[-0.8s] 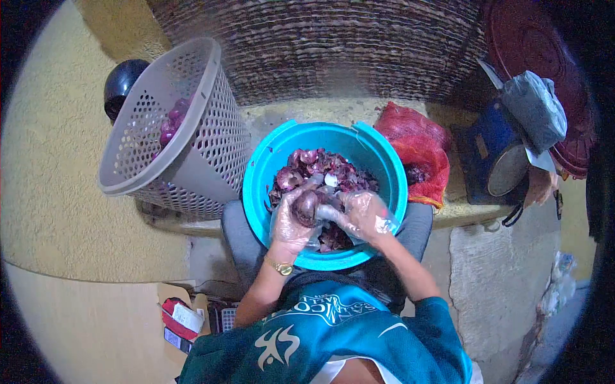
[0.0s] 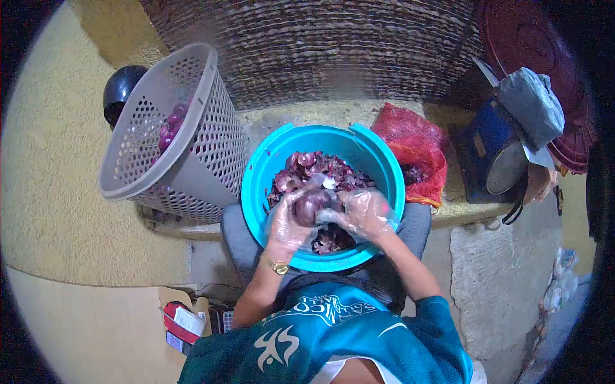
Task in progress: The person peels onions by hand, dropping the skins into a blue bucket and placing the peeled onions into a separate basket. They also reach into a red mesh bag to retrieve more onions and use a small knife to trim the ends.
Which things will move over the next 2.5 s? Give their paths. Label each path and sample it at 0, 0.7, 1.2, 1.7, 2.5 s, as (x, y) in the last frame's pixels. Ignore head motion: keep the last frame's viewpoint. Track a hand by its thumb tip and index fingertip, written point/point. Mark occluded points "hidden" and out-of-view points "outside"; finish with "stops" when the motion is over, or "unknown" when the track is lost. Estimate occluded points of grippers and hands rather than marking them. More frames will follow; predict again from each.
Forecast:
red onion: (311, 206) (307, 205) (295, 207) (280, 201) (274, 203)
small knife: (335, 200) (326, 207) (318, 212) (332, 191) (331, 194)
left hand: (298, 189)/(313, 179) (297, 196)/(300, 181) (306, 209)/(283, 188) (259, 190)/(280, 182) (251, 197)/(277, 186)
right hand: (321, 217)/(338, 204) (317, 200)/(313, 211) (323, 190)/(328, 218) (333, 192)/(356, 192) (332, 205)/(362, 195)

